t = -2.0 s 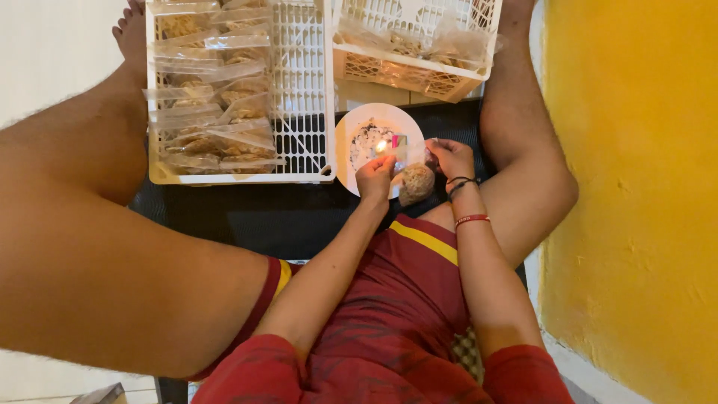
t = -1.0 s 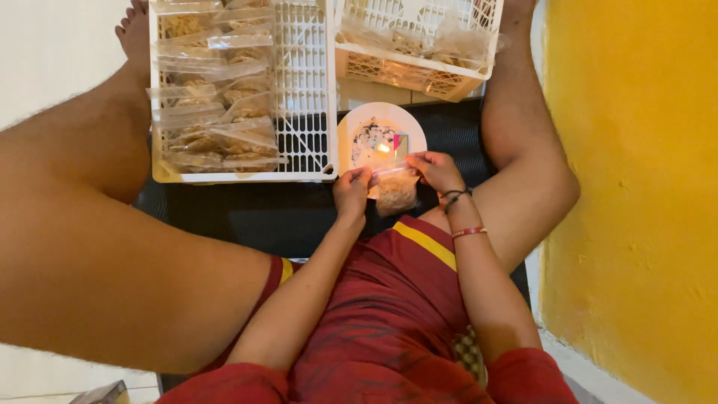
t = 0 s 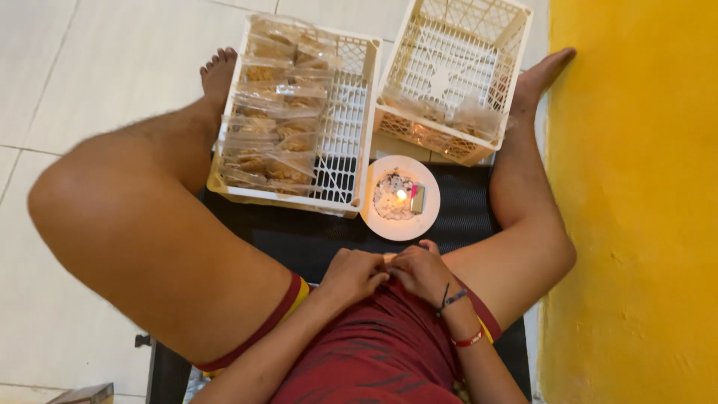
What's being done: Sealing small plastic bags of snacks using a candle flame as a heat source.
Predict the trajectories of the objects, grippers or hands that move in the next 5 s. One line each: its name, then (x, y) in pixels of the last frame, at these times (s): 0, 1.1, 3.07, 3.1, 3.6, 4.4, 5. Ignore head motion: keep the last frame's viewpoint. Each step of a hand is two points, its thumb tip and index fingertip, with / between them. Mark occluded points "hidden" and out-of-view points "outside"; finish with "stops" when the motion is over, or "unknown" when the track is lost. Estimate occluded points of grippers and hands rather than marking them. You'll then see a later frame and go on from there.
small clear snack bag: (388, 261) hidden (391, 320) (391, 321) (403, 291) (368, 249) (357, 176)
left hand: (384, 276)/(381, 271) (366, 315)/(363, 314) (355, 330)/(358, 322) (356, 328)/(357, 321) (391, 298)/(396, 288) (356, 249)/(353, 240) (359, 161)/(357, 157)
right hand: (395, 273)/(392, 271) (382, 320)/(371, 310) unknown

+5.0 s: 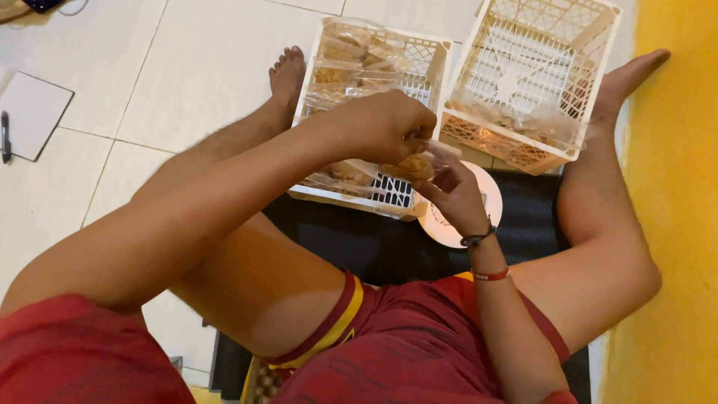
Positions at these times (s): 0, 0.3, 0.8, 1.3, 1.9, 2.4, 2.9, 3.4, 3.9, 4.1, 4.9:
small clear snack bag: (413, 164) (411, 148) (409, 138) (421, 149) (360, 180) (339, 189) (323, 184) (325, 191) (323, 189) (325, 194) (340, 206)
white crate full of snack bags: (370, 114) (370, 114) (370, 114) (370, 114) (368, 110) (369, 115) (373, 118) (375, 122) (380, 121) (382, 124) (371, 118)
left hand: (418, 149)/(415, 145) (361, 149)/(368, 112) (313, 177)/(344, 126) (317, 180)/(351, 141) (319, 183)/(328, 170) (315, 173)/(314, 172) (319, 176)/(315, 171) (315, 181)/(317, 168) (319, 180)/(320, 168) (320, 177)/(322, 172) (332, 222)/(331, 202)
right hand: (408, 187)/(421, 155) (420, 170)/(427, 150) (418, 153)/(428, 140) (427, 157)/(430, 136) (359, 196)/(367, 173) (341, 195)/(338, 179) (330, 188)/(322, 183) (341, 194)/(334, 199) (345, 199)/(326, 189) (344, 199)/(323, 187) (347, 204)/(338, 199)

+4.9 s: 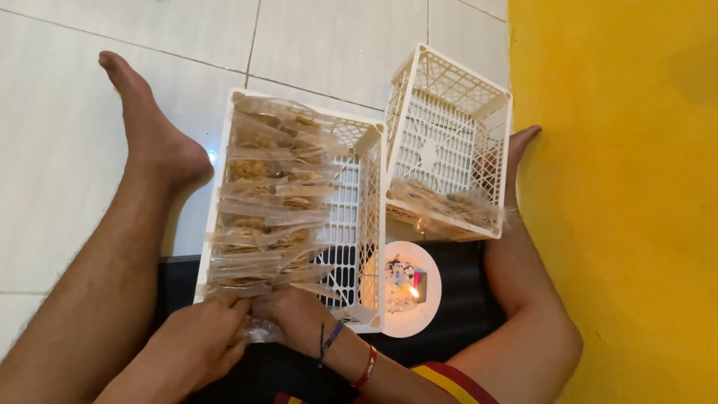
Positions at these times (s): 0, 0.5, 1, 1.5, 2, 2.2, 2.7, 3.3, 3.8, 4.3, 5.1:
small clear snack bag: (256, 325) (258, 344) (250, 317) (247, 314) (249, 301) (248, 296) (242, 299) (239, 305) (224, 305) (214, 282) (207, 216)
white crate full of snack bags: (296, 213) (288, 225) (304, 221) (301, 219) (305, 214) (304, 210) (297, 216) (294, 222) (292, 222) (292, 237) (292, 240)
left hand: (246, 345)/(242, 315) (104, 102)/(135, 91) (229, 308)/(226, 316) (229, 298)/(226, 310) (223, 307)/(218, 309) (219, 299)/(220, 302) (222, 290)/(223, 299) (208, 300)/(216, 298) (208, 315)/(216, 299) (187, 294)/(190, 291) (177, 238)/(176, 217)
right hand: (267, 326)/(255, 321) (272, 347)/(249, 334) (262, 313)/(253, 310) (263, 323)/(252, 306) (350, 336)/(343, 329) (336, 324)/(326, 299) (281, 315)/(288, 295) (277, 322)/(281, 303) (263, 320)/(258, 303) (235, 322)/(230, 308) (238, 370)/(259, 346)

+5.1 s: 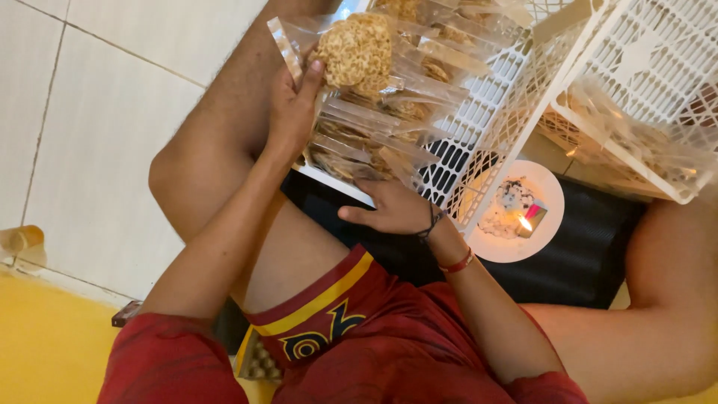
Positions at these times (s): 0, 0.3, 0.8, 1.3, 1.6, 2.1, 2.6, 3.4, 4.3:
small clear snack bag: (352, 54) (355, 51) (359, 51) (355, 56) (425, 167) (394, 197) (385, 194) (393, 200) (397, 185)
white crate full of snack bags: (438, 101) (441, 94) (445, 100) (434, 103) (433, 115) (418, 119) (417, 123) (433, 97) (437, 87)
left hand: (321, 70)/(323, 48) (322, 71)/(325, 49) (328, 72)/(329, 51) (320, 73)/(321, 63) (385, 173)/(421, 153) (374, 182)/(403, 166) (368, 174)/(385, 166) (343, 78)/(343, 75) (341, 75)/(336, 76)
right hand: (346, 215)/(365, 205) (348, 202)/(358, 195) (345, 173)/(353, 190) (353, 194)/(369, 196) (429, 207)/(452, 155) (418, 218)/(414, 215) (403, 209)/(414, 215) (398, 217)/(410, 212) (387, 189)/(416, 174)

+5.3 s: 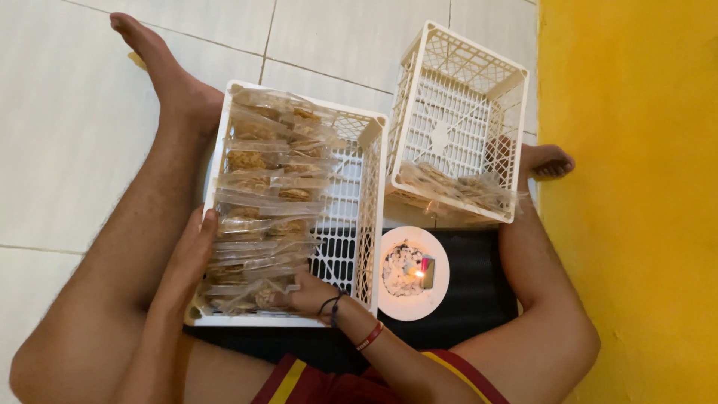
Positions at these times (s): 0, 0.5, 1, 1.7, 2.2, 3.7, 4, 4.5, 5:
small clear snack bag: (267, 296) (274, 321) stops
white crate full of snack bags: (292, 206) (294, 213) (298, 208) (301, 211) (294, 207) (286, 226) (286, 226) (286, 226) (269, 216)
left hand: (211, 210)/(215, 202) (244, 225)/(229, 186) (195, 196)/(215, 167) (174, 180)/(209, 155) (200, 178)/(211, 150) (93, 31)/(118, 16) (245, 257)/(268, 195) (331, 332)/(346, 263) (341, 348)/(347, 305)
right hand: (258, 297)/(269, 287) (285, 291)/(303, 251) (339, 221)/(323, 215) (362, 197)/(334, 196) (366, 171)/(357, 169) (367, 190)/(343, 173) (365, 251)/(329, 231) outside/(396, 391) (548, 297)/(543, 281)

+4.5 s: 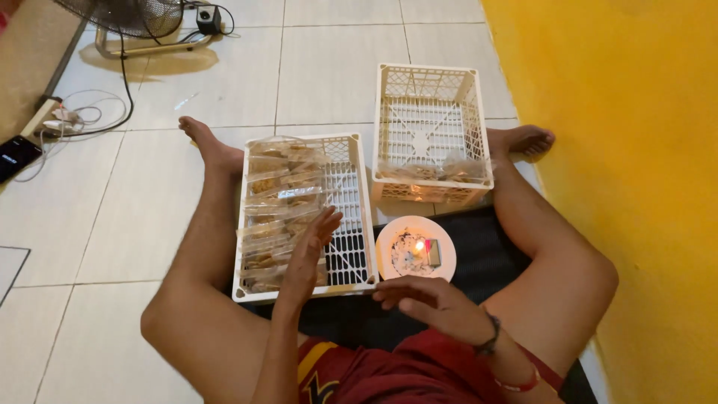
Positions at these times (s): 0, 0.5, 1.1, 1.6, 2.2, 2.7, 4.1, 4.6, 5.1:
white crate full of snack bags: (305, 215) (293, 214) (291, 233) (287, 211) (293, 220) (291, 206) stops
mostly empty white crate: (430, 132) (430, 132) (428, 133) (432, 130) (433, 135) (436, 130) (448, 137) stops
white plate with lit candle and matchbox: (415, 254) (415, 254) (415, 254) (415, 254) (415, 254) (415, 254) (395, 240) stops
left hand: (316, 238)/(332, 210) (363, 297)/(359, 261) (350, 318)/(362, 287) (342, 302)/(355, 272) (350, 312)/(356, 282) (383, 306)/(380, 290) (373, 254)/(359, 251) (383, 261)/(360, 259) (387, 265)/(358, 265)
right hand: (404, 303)/(382, 285) (506, 204)/(503, 195) (472, 192)/(472, 167) (470, 198)/(468, 188) (468, 201)/(466, 193) (469, 202)/(469, 194) (459, 211)/(463, 205) (499, 192)/(494, 192) (508, 189)/(508, 188)

